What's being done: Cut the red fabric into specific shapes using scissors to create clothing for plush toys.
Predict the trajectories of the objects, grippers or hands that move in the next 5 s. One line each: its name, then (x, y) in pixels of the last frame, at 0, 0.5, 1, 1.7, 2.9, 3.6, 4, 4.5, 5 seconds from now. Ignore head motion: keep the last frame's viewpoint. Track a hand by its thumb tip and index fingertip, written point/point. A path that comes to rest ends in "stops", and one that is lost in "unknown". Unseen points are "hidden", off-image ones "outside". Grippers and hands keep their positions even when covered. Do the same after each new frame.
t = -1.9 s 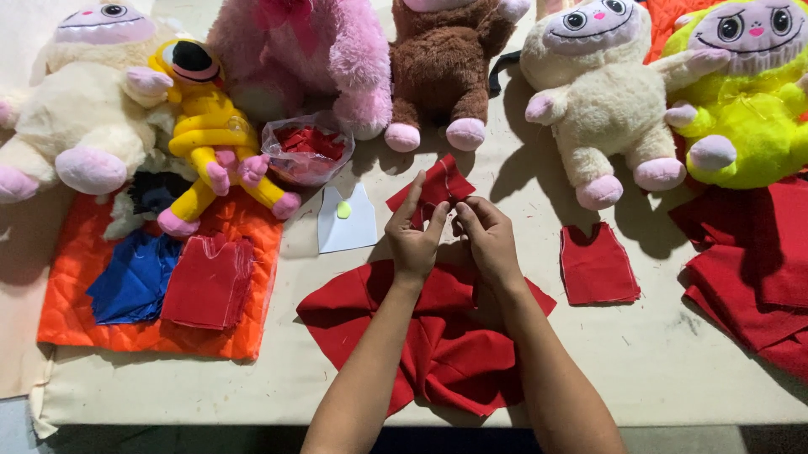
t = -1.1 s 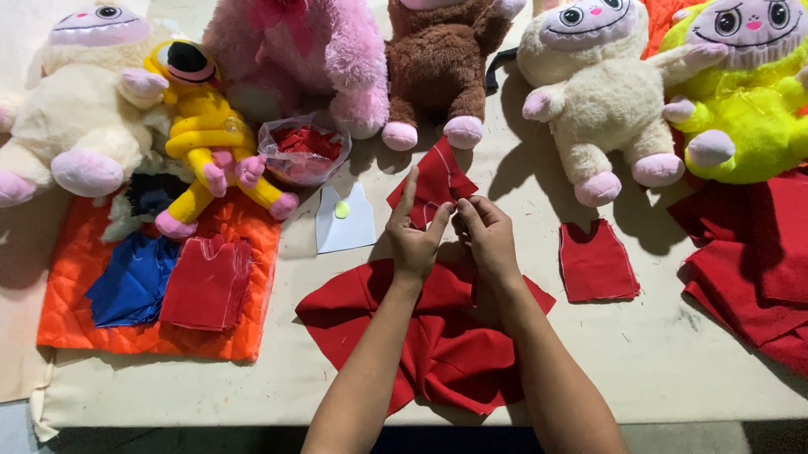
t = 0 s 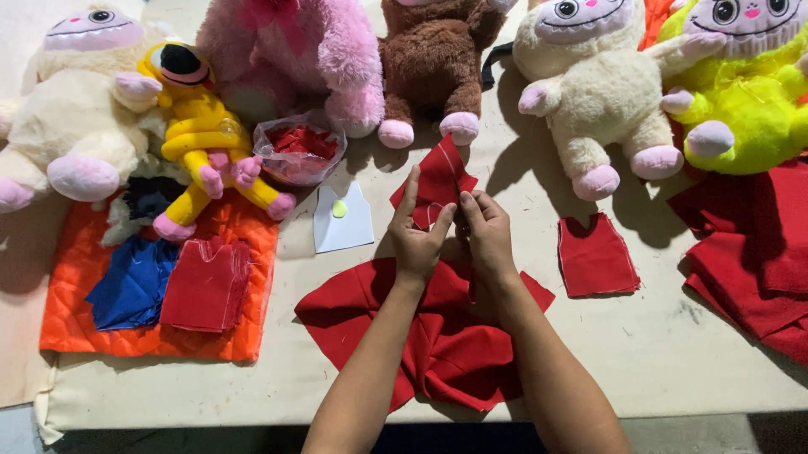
small red fabric piece with chalk outline: (434, 179) (439, 184) (440, 183) (441, 184) (437, 183) (460, 200) (440, 219) (415, 189) (425, 198)
black thread snips: (460, 208) (462, 208) (464, 206) (466, 206) (466, 208) (502, 193) (483, 198) (453, 209) (454, 213)
left hand: (455, 207)/(415, 166) (446, 204)/(419, 170) (453, 208)/(421, 172) (454, 211)/(426, 167) (457, 214)/(430, 166) (427, 217)/(416, 173) (441, 215)/(438, 197) (435, 198)/(418, 188) (440, 204)/(429, 195)
right hand: (464, 192)/(457, 208) (467, 192)/(460, 205) (469, 191)/(464, 205) (474, 190)/(469, 204) (470, 192)/(469, 208) (480, 192)/(487, 200) (461, 201)/(466, 199) (460, 205)/(444, 210) (456, 200)/(448, 225)

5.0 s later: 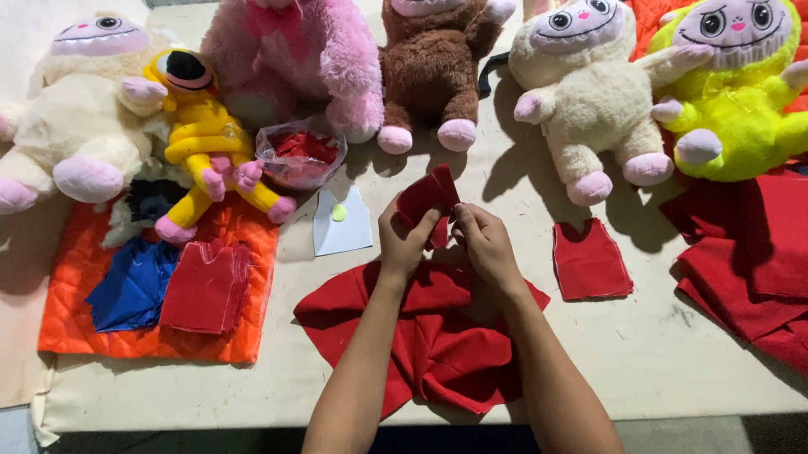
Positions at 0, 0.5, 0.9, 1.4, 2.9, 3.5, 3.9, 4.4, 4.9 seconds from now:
small red fabric piece with chalk outline: (427, 202) (425, 197) (425, 196) (427, 197) (443, 208) (446, 214) (447, 217) (428, 208) (420, 213)
black thread snips: (454, 217) (453, 215) (452, 215) (454, 215) (464, 214) (465, 212) (465, 207) (494, 206) (474, 204)
left hand: (441, 208)/(430, 199) (446, 205)/(435, 200) (446, 204)/(435, 200) (451, 209)/(439, 202) (458, 221)/(441, 190) (460, 229)/(444, 193) (459, 231)/(445, 192) (436, 208)/(425, 187) (420, 196)/(413, 184)
right hand: (457, 204)/(449, 229) (458, 201)/(447, 225) (456, 200)/(445, 223) (459, 201)/(448, 222) (468, 197)/(455, 218) (469, 197)/(456, 220) (469, 191)/(460, 221) (508, 184)/(488, 197) (478, 214)/(480, 203)

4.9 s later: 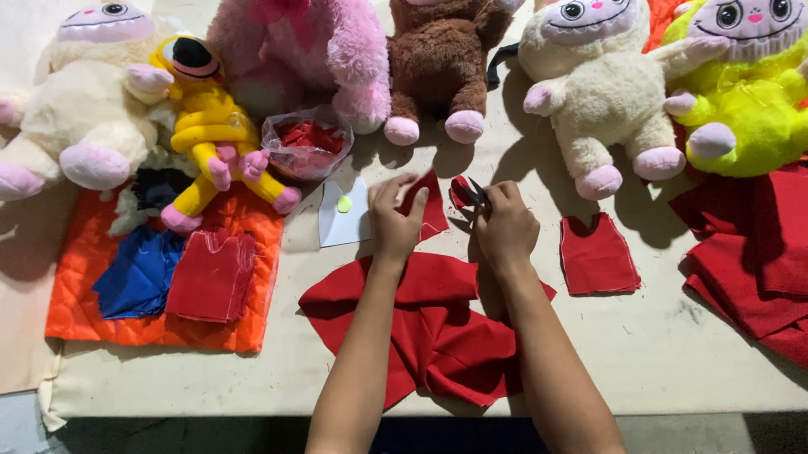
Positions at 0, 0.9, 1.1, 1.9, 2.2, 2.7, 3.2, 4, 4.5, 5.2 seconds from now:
small red fabric piece with chalk outline: (425, 206) (403, 193) stops
black thread snips: (478, 198) (504, 190) (506, 188) (458, 203) (450, 198) (463, 206) (470, 210) (482, 185) (480, 194) (469, 193)
narrow red fabric scrap: (462, 192) (463, 195) (417, 178) (423, 186) (426, 203) (435, 205) (452, 216) (451, 229) (444, 221) (452, 211)
left hand: (424, 190)/(417, 177) (445, 209)/(454, 198) (410, 186)/(413, 170) (414, 195)/(413, 167) (416, 190)/(422, 176) (443, 216)/(441, 179) (456, 238)/(463, 199) (455, 224)/(448, 175) (448, 202)/(449, 185) (448, 222)/(451, 176)
right hand: (483, 208)/(485, 198) (486, 183)/(481, 185) (486, 184)/(479, 184) (462, 189)/(443, 207) (458, 192)/(441, 202) (467, 202)/(459, 213) (468, 213)/(466, 226) (460, 188)/(462, 207) (455, 207)/(454, 197) (459, 206)/(458, 199)

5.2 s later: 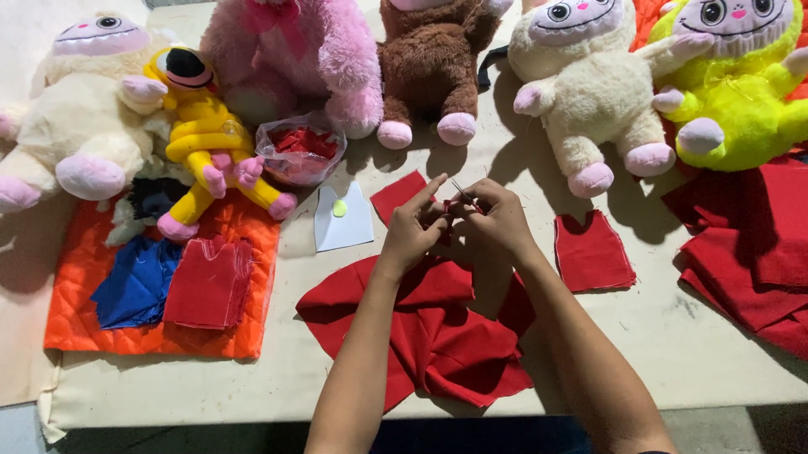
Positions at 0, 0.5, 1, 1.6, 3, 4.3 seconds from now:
black thread snips: (466, 194) (476, 189) (467, 214) (475, 199) (482, 182) (470, 221)
left hand: (446, 223)/(447, 177) (447, 215)/(456, 199) (460, 231)/(463, 201) (446, 213)/(438, 178) (455, 208)/(463, 198) (464, 235)/(466, 200)
right hand: (457, 207)/(455, 200) (465, 192)/(465, 199) (468, 212)/(472, 235) (477, 193)/(475, 214) (462, 186)/(470, 202) (470, 218)/(474, 239)

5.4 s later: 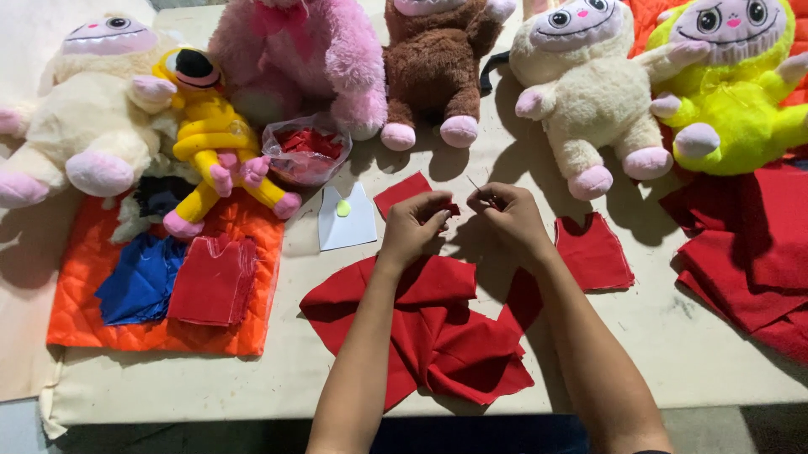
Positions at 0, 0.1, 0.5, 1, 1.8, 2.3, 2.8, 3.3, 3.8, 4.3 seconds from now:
small red fabric piece with chalk outline: (401, 194) (401, 194) (401, 194) (416, 208) (438, 204) (450, 212) (463, 195) (422, 182) stops
black thread snips: (482, 194) (489, 190) (484, 192) (480, 195) (481, 197) (501, 188) (508, 186) (458, 204) (449, 209) (452, 210)
narrow red fabric scrap: (447, 208) (434, 196) (322, 129) hidden hidden hidden hidden hidden hidden hidden
left hand: (448, 214)/(453, 192) (436, 209)/(434, 174) (320, 128)/(326, 119) (421, 209)/(399, 177) (440, 195)/(437, 194) (447, 202)/(439, 195) (447, 204)/(416, 161) (431, 200)/(407, 166) (439, 204)/(412, 167) (439, 206)/(410, 164)
right hand: (470, 206)/(469, 197) (475, 201)/(474, 197) (474, 202)/(469, 198) (469, 202)/(467, 199) (464, 208)/(461, 200) (486, 194)/(486, 196) (477, 188)/(484, 187) (463, 198)/(451, 206) (452, 204)/(441, 220) (453, 205)/(444, 221)

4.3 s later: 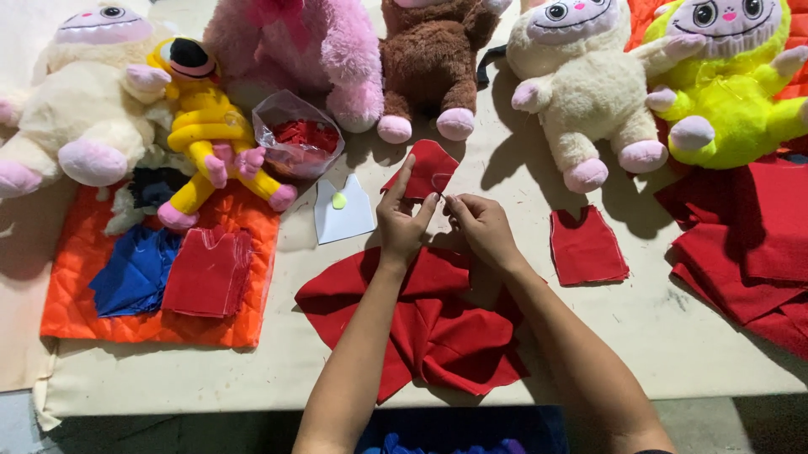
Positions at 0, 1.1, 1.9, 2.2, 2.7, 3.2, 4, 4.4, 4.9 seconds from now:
small red fabric piece with chalk outline: (423, 169) (424, 169) (424, 171) (439, 178) (458, 190) (420, 177) (424, 181) (431, 182) (434, 184)
black thread snips: (448, 202) (450, 200) (453, 194) (486, 192) (497, 182) (459, 195) (448, 196) stops
left hand: (435, 197)/(406, 154) (443, 202)/(402, 157) (452, 203)/(406, 156) (440, 202)/(416, 152) (457, 203)/(452, 175) (428, 187)/(411, 160) (438, 193)/(423, 161) (443, 198)/(428, 162) (442, 200)/(428, 165)
right hand: (449, 197)/(440, 213) (453, 193)/(442, 204) (461, 192)/(450, 209) (491, 172)/(472, 183) (469, 186)/(480, 194) (466, 191)/(452, 204) (456, 193)/(447, 213) stops

